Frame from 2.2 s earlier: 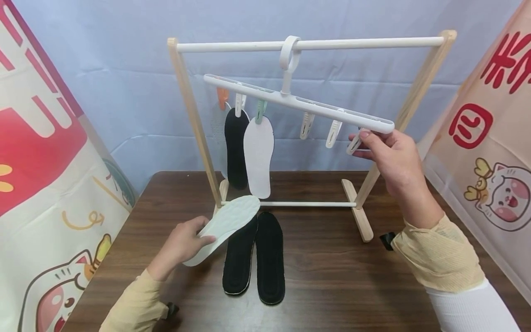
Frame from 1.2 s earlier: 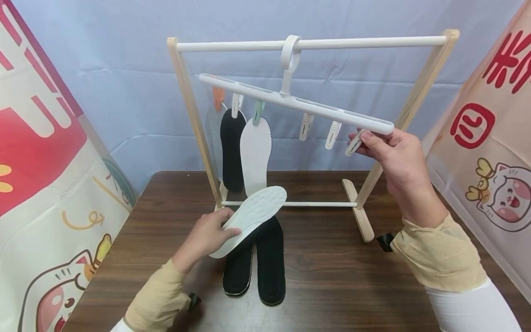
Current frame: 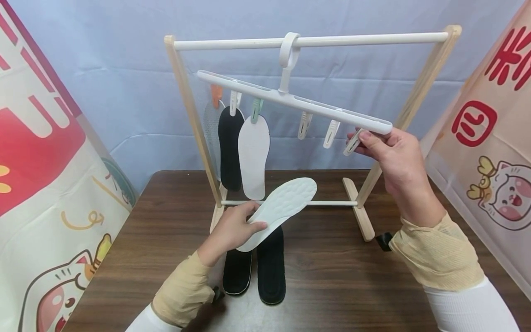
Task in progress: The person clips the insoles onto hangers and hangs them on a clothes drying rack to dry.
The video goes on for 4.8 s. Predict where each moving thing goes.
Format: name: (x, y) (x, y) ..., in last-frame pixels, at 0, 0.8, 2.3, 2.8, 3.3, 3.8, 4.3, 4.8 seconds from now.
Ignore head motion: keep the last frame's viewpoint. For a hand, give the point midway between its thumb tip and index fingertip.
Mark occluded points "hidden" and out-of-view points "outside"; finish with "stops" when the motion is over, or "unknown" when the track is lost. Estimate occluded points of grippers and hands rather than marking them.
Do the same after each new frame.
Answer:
white textured insole: (278, 211) (292, 208) (313, 192) (318, 189) (321, 186) (330, 191) (336, 190) (353, 167)
left hand: (272, 219) (283, 218) (303, 205) (307, 202) (310, 202) (321, 208) (317, 208) (291, 205)

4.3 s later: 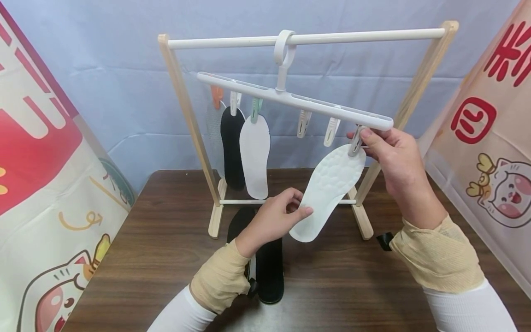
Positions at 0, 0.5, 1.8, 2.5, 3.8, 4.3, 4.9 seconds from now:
white textured insole: (329, 190) (336, 166) stops
black insole: (238, 230) (238, 230) (238, 230) (238, 230) (237, 251) stops
left hand: (314, 207) (288, 204) (242, 221) (234, 238) (239, 246) stops
right hand: (361, 130) (361, 129) (370, 126) (385, 123) (361, 123) (348, 114) (344, 103)

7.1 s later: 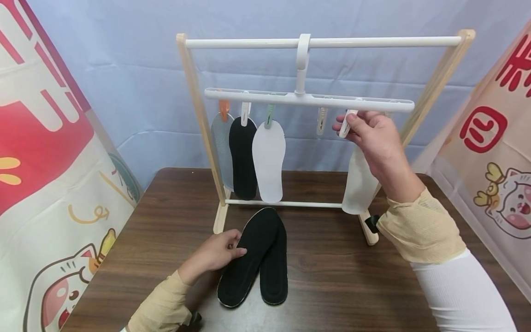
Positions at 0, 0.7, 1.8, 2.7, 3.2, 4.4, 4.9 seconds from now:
black insole: (250, 256) (254, 254) (270, 246) (284, 240) (289, 235) (303, 220) (309, 212)
left hand: (249, 248) (256, 245) (271, 237) (283, 232) (289, 229) (300, 216) (305, 209)

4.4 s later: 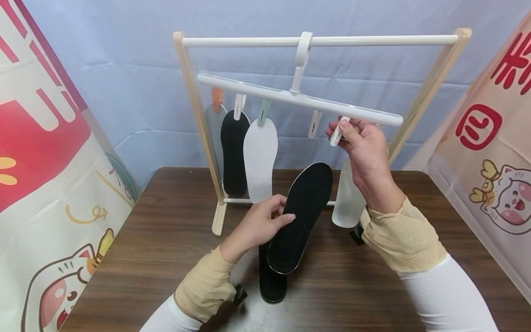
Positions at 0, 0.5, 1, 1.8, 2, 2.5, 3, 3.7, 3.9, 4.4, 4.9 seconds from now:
black insole: (300, 218) (306, 210) (311, 204) (315, 198) (316, 197) (317, 194) (319, 196) (321, 195) (322, 194) (324, 190) (321, 185)
left hand: (297, 213) (302, 206) (307, 202) (311, 195) (312, 193) (312, 191) (315, 193) (316, 197) (316, 198) (315, 203) (306, 211)
right hand: (344, 119) (344, 119) (344, 120) (344, 121) (345, 121) (344, 121) (344, 121) (343, 122) (343, 124) (344, 125) (340, 131)

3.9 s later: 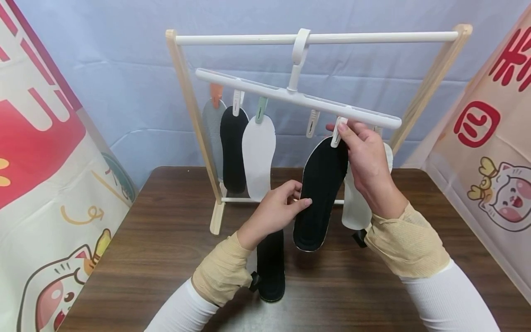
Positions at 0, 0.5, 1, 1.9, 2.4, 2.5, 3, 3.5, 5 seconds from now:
black insole: (319, 194) (323, 190) (320, 186) (324, 171) (328, 168) (330, 167) (336, 168) stops
left hand: (314, 197) (312, 202) (304, 210) (277, 223) (269, 230) (268, 231) (265, 233) (265, 235) (269, 243)
right hand: (340, 123) (341, 124) (338, 130) (338, 149) (335, 168) (334, 171) (332, 189) (332, 204) (327, 203)

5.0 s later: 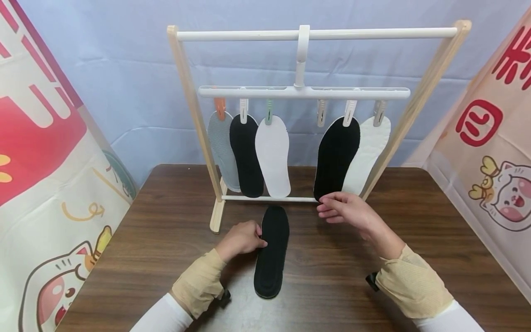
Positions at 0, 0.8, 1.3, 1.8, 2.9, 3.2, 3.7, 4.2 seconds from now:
left hand: (269, 241) (274, 241) (274, 242) (275, 243) (280, 240) (281, 237) (283, 234) (282, 233)
right hand: (327, 201) (325, 187) (323, 180) (321, 171) (324, 150) (328, 142) (329, 133) (328, 123)

